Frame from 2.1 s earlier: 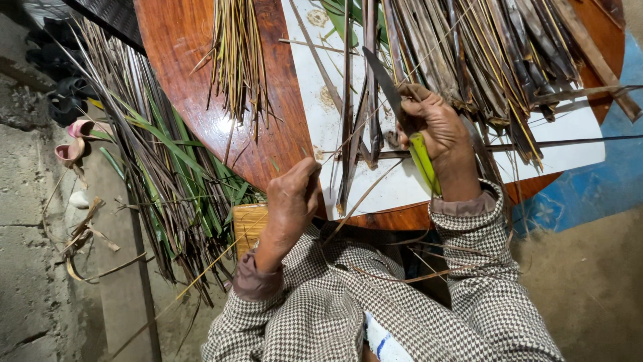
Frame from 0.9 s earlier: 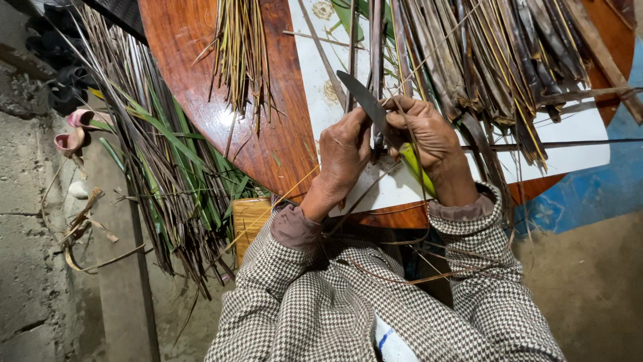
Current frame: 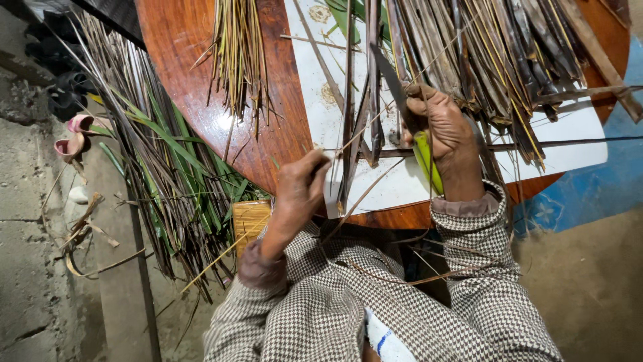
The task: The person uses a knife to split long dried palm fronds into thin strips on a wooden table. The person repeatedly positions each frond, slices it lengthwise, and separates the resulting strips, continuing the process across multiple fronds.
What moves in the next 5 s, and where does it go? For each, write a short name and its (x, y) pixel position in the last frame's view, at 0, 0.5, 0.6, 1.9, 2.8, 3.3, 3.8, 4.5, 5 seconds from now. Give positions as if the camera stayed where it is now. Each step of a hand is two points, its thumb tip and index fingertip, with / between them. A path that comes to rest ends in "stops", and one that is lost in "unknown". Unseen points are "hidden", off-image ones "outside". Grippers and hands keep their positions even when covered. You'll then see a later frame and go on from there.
knife with green handle: (412, 121) (396, 136) (392, 138) (405, 122) (411, 120) (400, 133) (396, 131) (385, 137) (386, 138)
thin yellow palm rib strip: (311, 177) (312, 173) (314, 170) (256, 141) (191, 129) (238, 136) (303, 146) (327, 160) (324, 165)
left hand: (329, 166)/(331, 168) (330, 161)/(332, 160) (338, 155)/(340, 153) (263, 138)/(268, 144) (128, 131)/(146, 123) (209, 143)/(219, 136) (292, 167)/(303, 170) (360, 125)/(365, 118) (355, 136)/(361, 130)
right hand: (405, 100)/(404, 95) (384, 112)/(386, 105) (383, 116)/(381, 103) (403, 102)/(401, 93) (410, 97)/(408, 90) (398, 110)/(384, 99) (390, 109)/(386, 98) (375, 119)/(370, 107) (375, 120)/(372, 113)

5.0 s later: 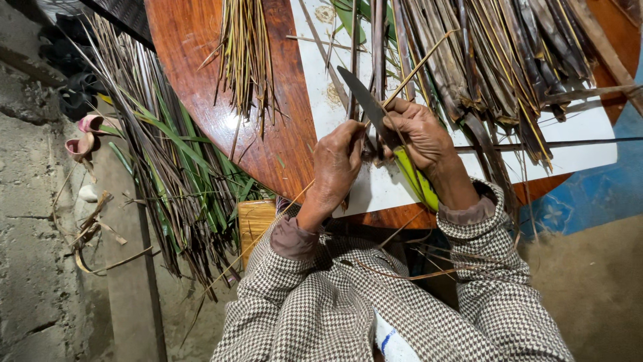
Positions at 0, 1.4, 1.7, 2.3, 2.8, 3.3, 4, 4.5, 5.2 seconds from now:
knife with green handle: (391, 138) (410, 123) (390, 143) (415, 123) (410, 125) (418, 119) (405, 130) (397, 137) (416, 121)
thin yellow palm rib strip: (330, 164) (303, 187) (325, 163) (304, 187) (305, 182) (329, 161) (332, 157) (332, 155) (279, 195)
left hand: (360, 136)/(366, 130) (331, 163)/(338, 162) (356, 138)/(359, 136) (337, 169)/(344, 165) (342, 154)/(344, 151) (361, 131)/(362, 131) (357, 134)/(360, 137) (359, 131)/(363, 136) (317, 164)/(321, 170)
right hand: (380, 120)/(377, 113) (406, 100)/(405, 92) (379, 125)/(373, 107) (409, 105)/(404, 95) (406, 103)/(404, 93) (410, 97)/(412, 89) (394, 112)/(392, 100) (387, 120)/(383, 106) (408, 101)/(410, 91)

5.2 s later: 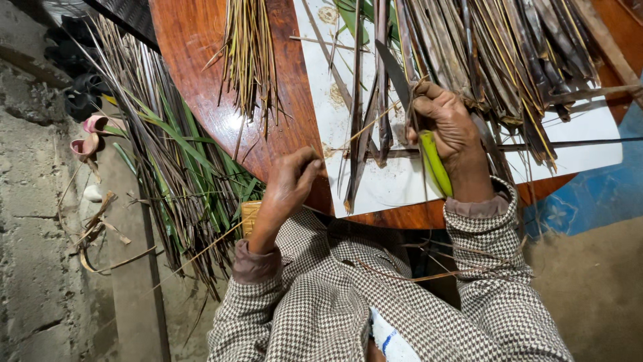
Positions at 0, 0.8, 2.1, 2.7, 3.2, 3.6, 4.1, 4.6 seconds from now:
knife with green handle: (418, 121) (405, 128) (391, 132) (397, 129) (391, 131) (408, 120) (393, 139) (387, 139)
thin yellow palm rib strip: (281, 194) (307, 186) (303, 189) (298, 198) (302, 194) (300, 193) (289, 189) (284, 188)
left hand: (319, 164)/(323, 169) (360, 115)/(365, 120) (350, 128)/(347, 126) (356, 141)/(349, 138) (356, 124)/(357, 121) (362, 129)/(361, 123) (336, 111)/(335, 90) (342, 111)/(334, 76)
right hand: (410, 101)/(412, 91) (396, 107)/(404, 65) (364, 146)/(383, 71) (367, 137)/(371, 84) (373, 134)/(374, 86) (388, 120)/(396, 74) (371, 147)/(376, 96) (359, 151)/(369, 85)

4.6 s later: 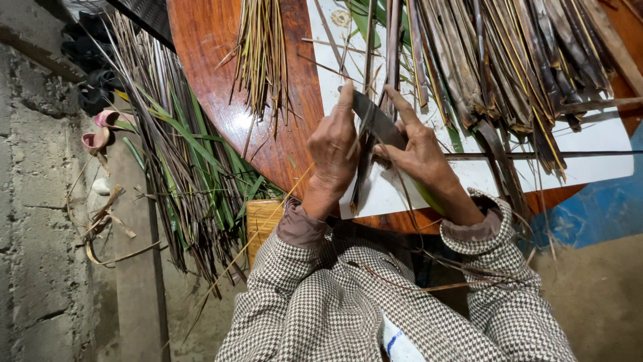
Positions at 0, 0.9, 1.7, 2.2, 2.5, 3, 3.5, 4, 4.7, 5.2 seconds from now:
knife with green handle: (399, 144) (446, 107) (392, 152) (396, 142) (391, 149) (392, 147) (399, 138) (414, 130) (404, 135) (401, 141)
thin yellow palm rib strip: (294, 188) (296, 198) (296, 201) (299, 199) (286, 190) (288, 194) (286, 202) (284, 193) (332, 54) (298, 50)
left hand: (354, 115)/(348, 79) (346, 136)/(351, 128) (346, 127)/(349, 123) (355, 136)/(358, 130) (331, 124)/(335, 114) (333, 126)/(337, 89) (363, 139)/(363, 104) (348, 141)/(352, 132) (357, 115)/(356, 113) (334, 106)/(337, 101)
right hand: (369, 154)/(382, 90) (428, 90)/(458, 43) (372, 159)/(396, 79) (372, 147)/(389, 80) (367, 155)/(379, 90) (369, 152)/(376, 90) (377, 137)/(378, 92) (389, 135)/(403, 85) (389, 147)/(389, 116) (387, 150)/(386, 121)

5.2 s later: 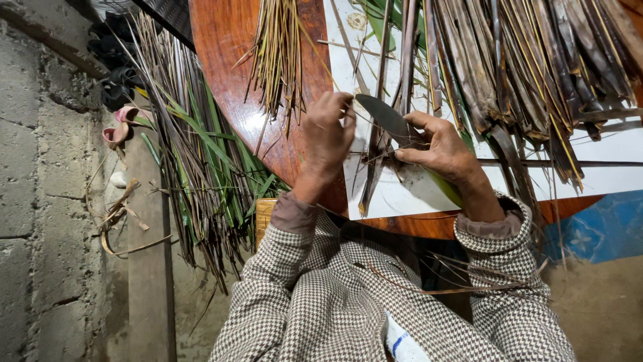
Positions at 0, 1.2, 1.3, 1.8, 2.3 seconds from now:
knife with green handle: (413, 144) (499, 104) (497, 102) (456, 110) (452, 114)
narrow dark brown palm frond: (379, 90) (379, 90) (379, 90) (370, 82) (356, 84)
left hand: (348, 107)/(351, 102) (356, 97)/(353, 106) (381, 110)/(364, 113) (362, 86)/(367, 82) (389, 113)/(391, 97)
right hand: (398, 152)/(398, 123) (483, 94)/(509, 70) (479, 92)/(513, 67) (442, 100)/(460, 82) (436, 102)/(452, 88)

